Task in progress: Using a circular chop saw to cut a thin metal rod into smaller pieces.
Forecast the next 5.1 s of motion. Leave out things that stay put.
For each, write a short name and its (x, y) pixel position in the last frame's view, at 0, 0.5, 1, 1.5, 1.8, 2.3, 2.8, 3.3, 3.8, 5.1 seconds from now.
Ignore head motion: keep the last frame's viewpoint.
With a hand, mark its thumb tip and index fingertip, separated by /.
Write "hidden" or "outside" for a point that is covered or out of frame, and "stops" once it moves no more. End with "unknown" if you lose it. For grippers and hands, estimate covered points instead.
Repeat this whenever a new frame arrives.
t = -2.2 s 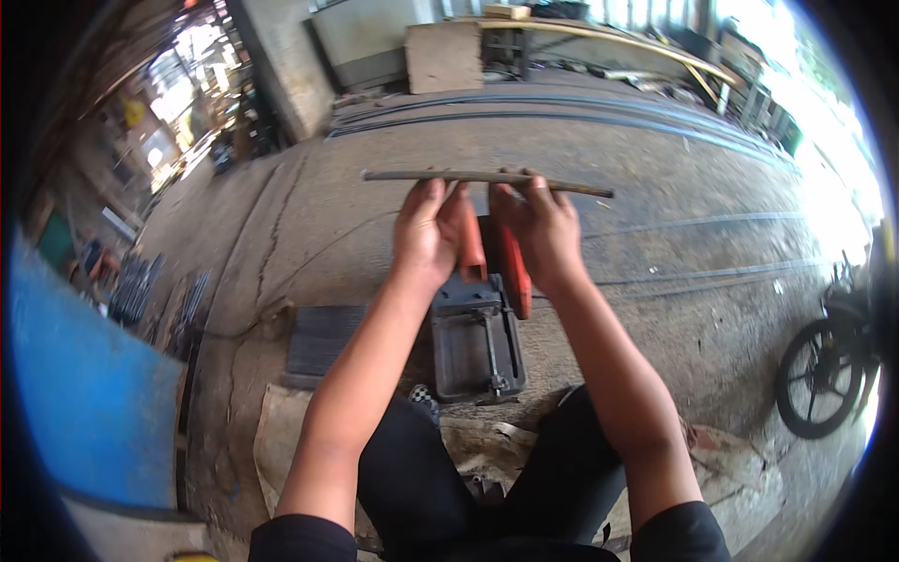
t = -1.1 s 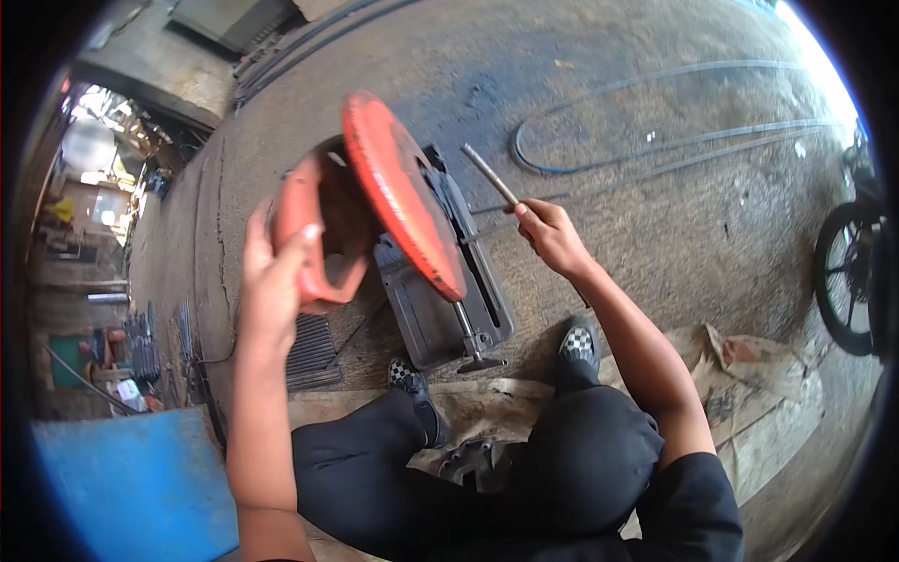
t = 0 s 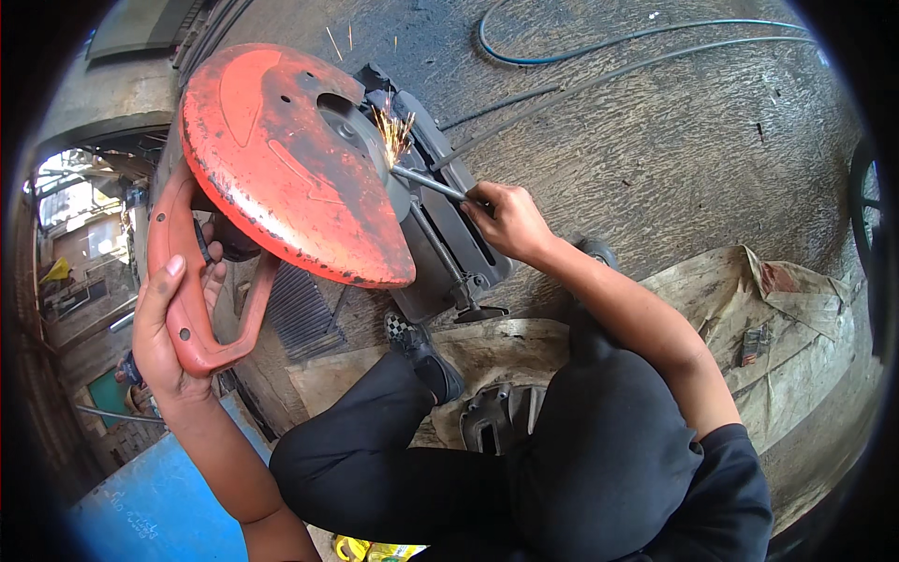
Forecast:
short metal rod: (485, 208) (485, 213) (490, 220) (487, 236) (485, 233) (483, 226) (487, 197) (483, 201) (484, 212) (481, 234)
right hand: (468, 205)/(474, 202) (469, 211)/(475, 212) (473, 201)/(465, 228) (462, 214)/(461, 239) (459, 216)/(464, 235) (460, 216)/(466, 222) (471, 200)/(472, 192) (469, 203)/(467, 194) (466, 211)/(468, 209) (456, 220)/(462, 237)

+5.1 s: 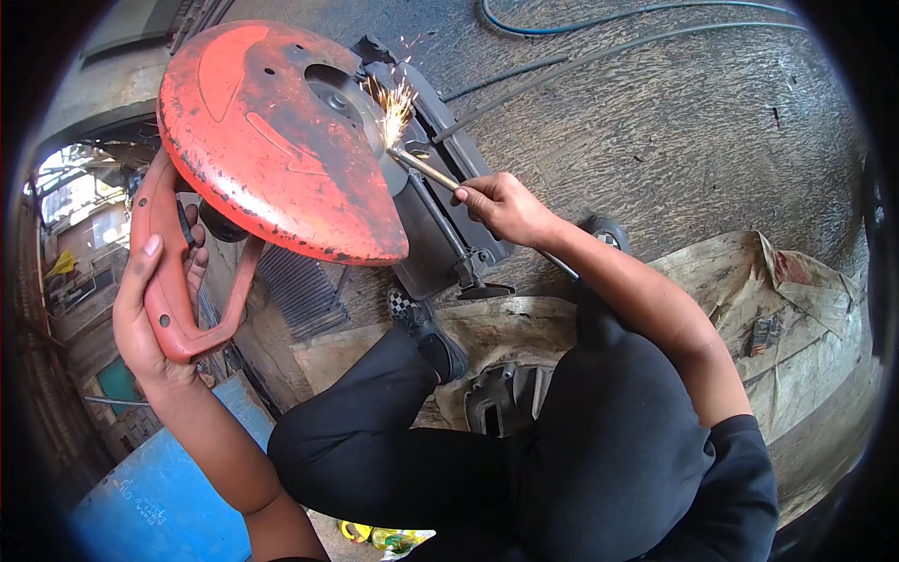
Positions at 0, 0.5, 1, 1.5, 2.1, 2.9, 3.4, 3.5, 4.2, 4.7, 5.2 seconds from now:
short metal rod: (485, 208) (485, 204) (487, 199) (487, 182) (488, 193) (486, 191) (493, 194) (491, 196) (485, 194) (498, 176) (504, 88)
right hand: (458, 194)/(465, 211) (461, 194)/(468, 200) (462, 193)/(470, 196) (469, 185)/(466, 172) (477, 188)/(470, 204) (467, 193)/(467, 186) (478, 184)/(473, 201) (476, 186)/(468, 207) (471, 195)/(474, 193) (484, 185)/(474, 166) (488, 104)/(460, 95)

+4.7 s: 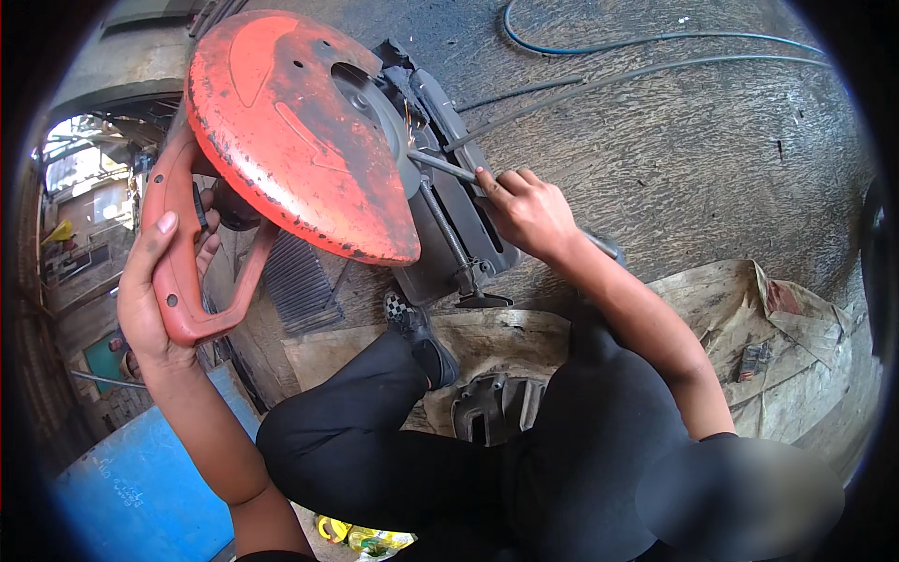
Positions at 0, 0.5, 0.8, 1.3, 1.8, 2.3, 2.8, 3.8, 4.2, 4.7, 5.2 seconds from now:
short metal rod: (506, 190) (520, 105) (518, 99) (525, 109) (519, 101) (518, 151) (570, 172) (519, 163) (524, 158) (525, 152) (550, 155)
right hand: (492, 197)/(484, 178) (503, 119)/(477, 107) (494, 117)/(470, 109) (498, 126)/(495, 119) (491, 118)/(485, 116) (505, 161)/(501, 144) (579, 138)/(581, 135) (494, 157)/(508, 168) (490, 158)/(494, 156) (489, 157)/(497, 152) (571, 143)/(568, 122)

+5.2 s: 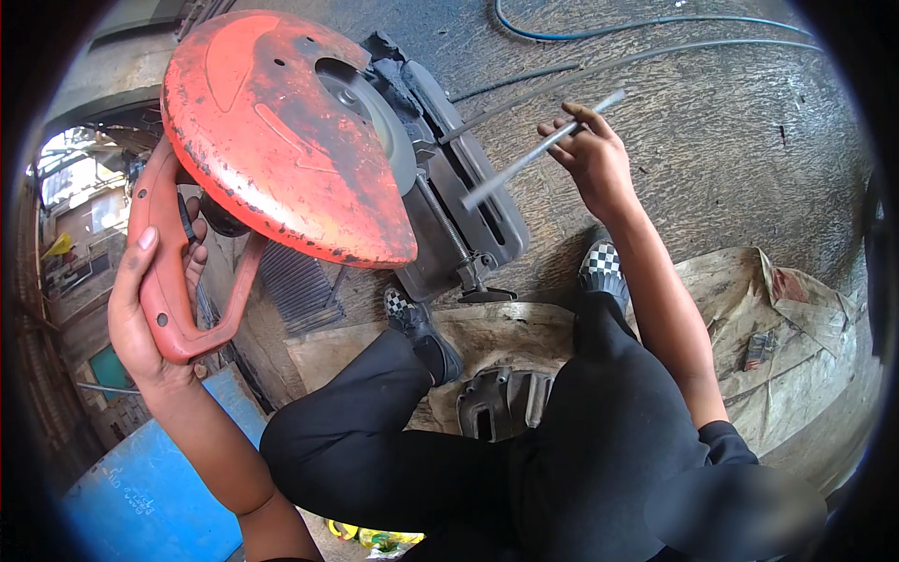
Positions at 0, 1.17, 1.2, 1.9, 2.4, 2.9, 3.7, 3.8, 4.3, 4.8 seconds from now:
short metal rod: (548, 143) (487, 202) (488, 201) (488, 188) (496, 181) (488, 202) (485, 201) (485, 203) (485, 199) (495, 191)
right hand: (570, 131)/(566, 109) (476, 198)/(478, 209) (476, 198)/(480, 204) (476, 193)/(479, 189) (483, 180)/(485, 181) (472, 190)/(470, 213) (469, 198)/(481, 205) (468, 199)/(479, 205) (469, 202)/(477, 197) (481, 189)/(483, 190)

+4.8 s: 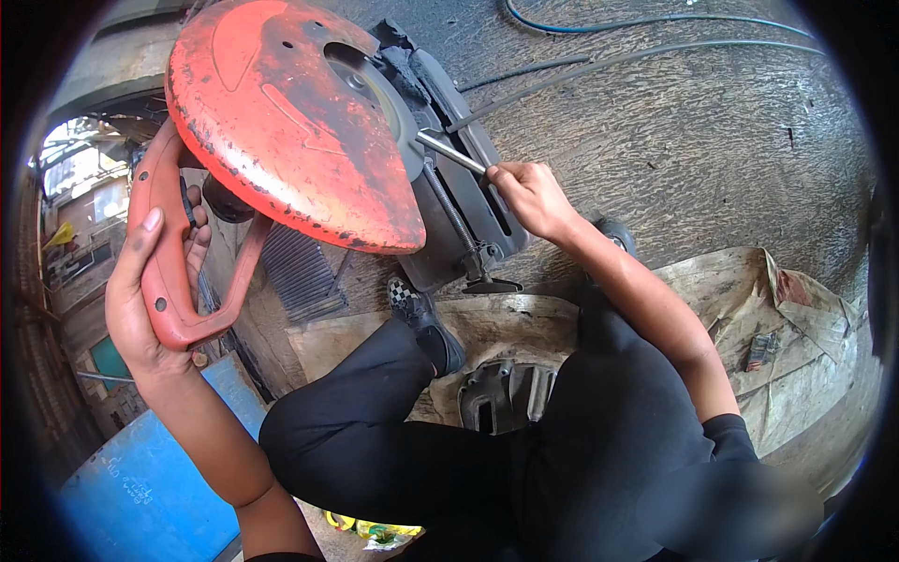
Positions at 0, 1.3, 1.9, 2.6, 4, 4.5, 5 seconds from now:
short metal rod: (503, 181) (498, 182) (510, 167) (523, 76) (597, 171) (79, 386) (108, 319)
left hand: (145, 215)/(169, 188) (148, 213)/(171, 188) (146, 215)/(168, 191) (151, 215)/(171, 189) (169, 173)/(170, 152) (71, 407)/(61, 345) (83, 315)/(101, 279)
right hand: (489, 178)/(490, 180) (482, 184)/(486, 185) (495, 167)/(482, 149) (502, 89)/(468, 84) (563, 179)/(548, 138) (96, 452)/(57, 379) (108, 395)/(112, 324)

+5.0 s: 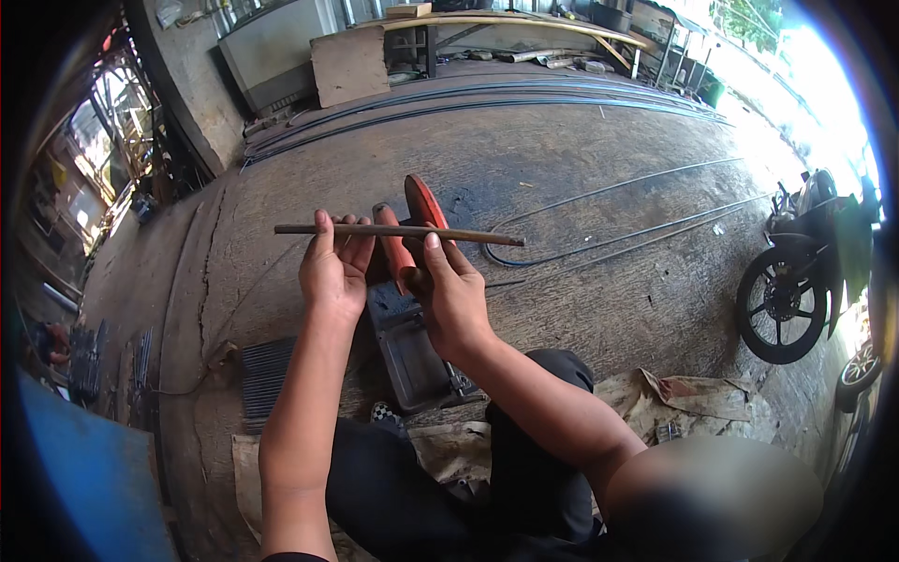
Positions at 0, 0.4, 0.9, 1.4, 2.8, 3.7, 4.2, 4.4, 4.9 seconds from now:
short metal rod: (400, 230) (397, 238) (389, 230) (317, 240) (288, 425) stops
short metal rod: hidden hidden hidden hidden (365, 371) (365, 402) (363, 410) (370, 410) (369, 415)
left hand: (318, 212)/(335, 218) (309, 223)/(326, 230) (343, 223)/(341, 220) (300, 234)/(299, 229) (275, 414)/(277, 423) (280, 415)/(263, 432) (281, 416)/(266, 437) stops
right hand: (434, 237)/(415, 233) (419, 234)/(404, 240) (436, 227)/(426, 223) (361, 253)/(355, 227) (357, 375)/(351, 371) (357, 404)/(352, 397) (356, 409)/(348, 405) (364, 412)/(359, 406) (360, 415)/(359, 409)

